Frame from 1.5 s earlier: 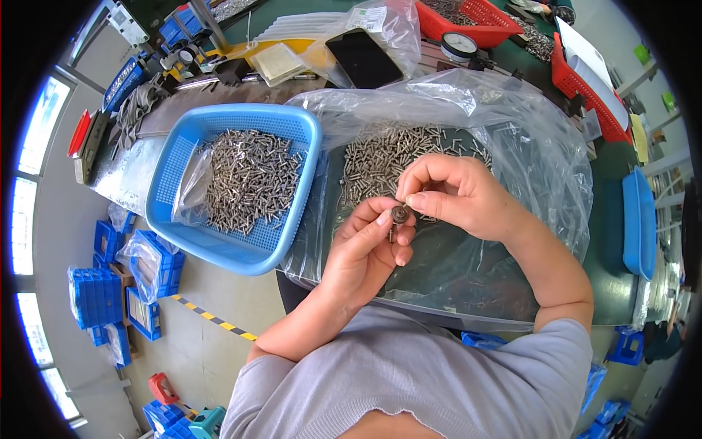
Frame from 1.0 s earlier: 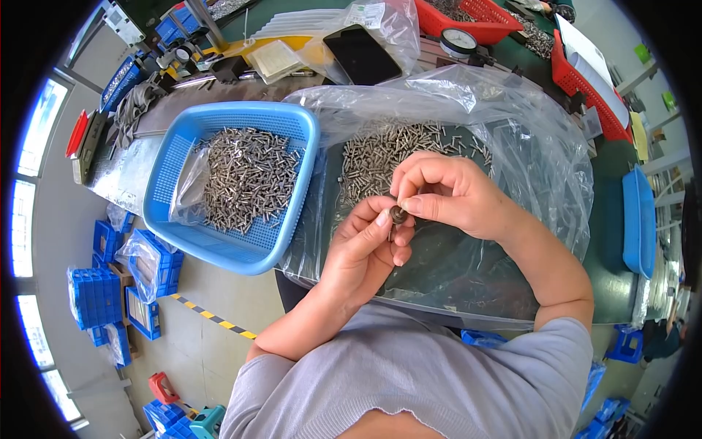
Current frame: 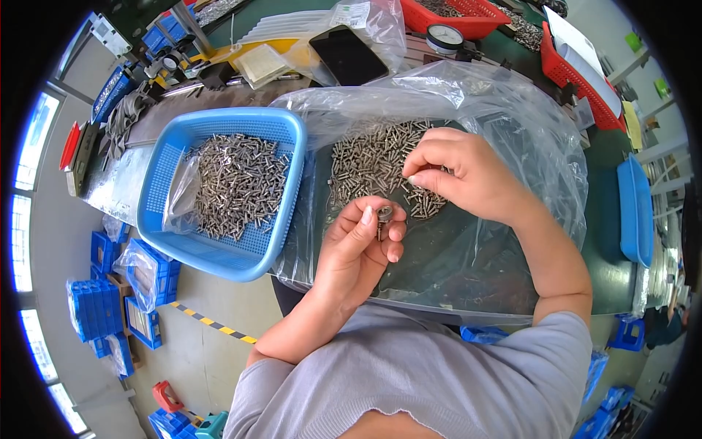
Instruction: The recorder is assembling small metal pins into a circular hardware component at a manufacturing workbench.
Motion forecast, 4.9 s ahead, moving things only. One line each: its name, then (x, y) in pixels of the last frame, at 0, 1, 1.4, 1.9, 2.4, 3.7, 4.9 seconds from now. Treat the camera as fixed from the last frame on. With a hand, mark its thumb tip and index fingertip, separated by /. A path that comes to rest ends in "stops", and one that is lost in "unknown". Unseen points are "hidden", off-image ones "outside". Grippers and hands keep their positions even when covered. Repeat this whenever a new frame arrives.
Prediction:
right hand: (420, 189)/(419, 182) (399, 210)/(398, 200) (398, 213)/(393, 204) (395, 220)/(392, 210) (395, 213)/(387, 207) (405, 188)/(401, 177) (396, 226)/(396, 206)

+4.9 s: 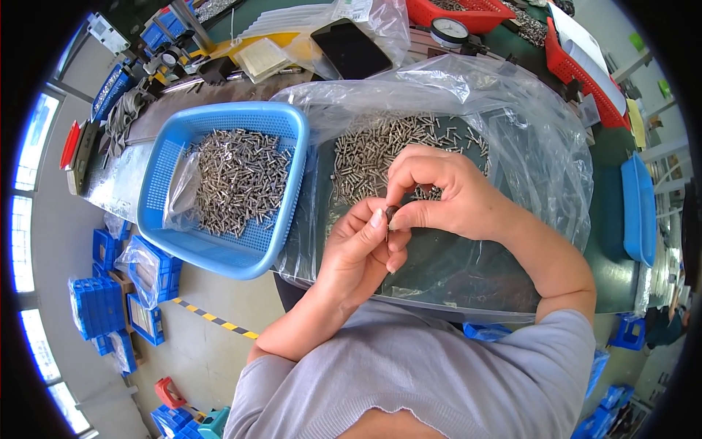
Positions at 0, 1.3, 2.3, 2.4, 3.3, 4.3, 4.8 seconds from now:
right hand: (399, 223)/(400, 202) (411, 197)/(408, 187) (394, 214)/(398, 204) (393, 221)/(395, 206) (416, 190)/(414, 181) (405, 213)/(407, 204) (404, 210)/(405, 199)

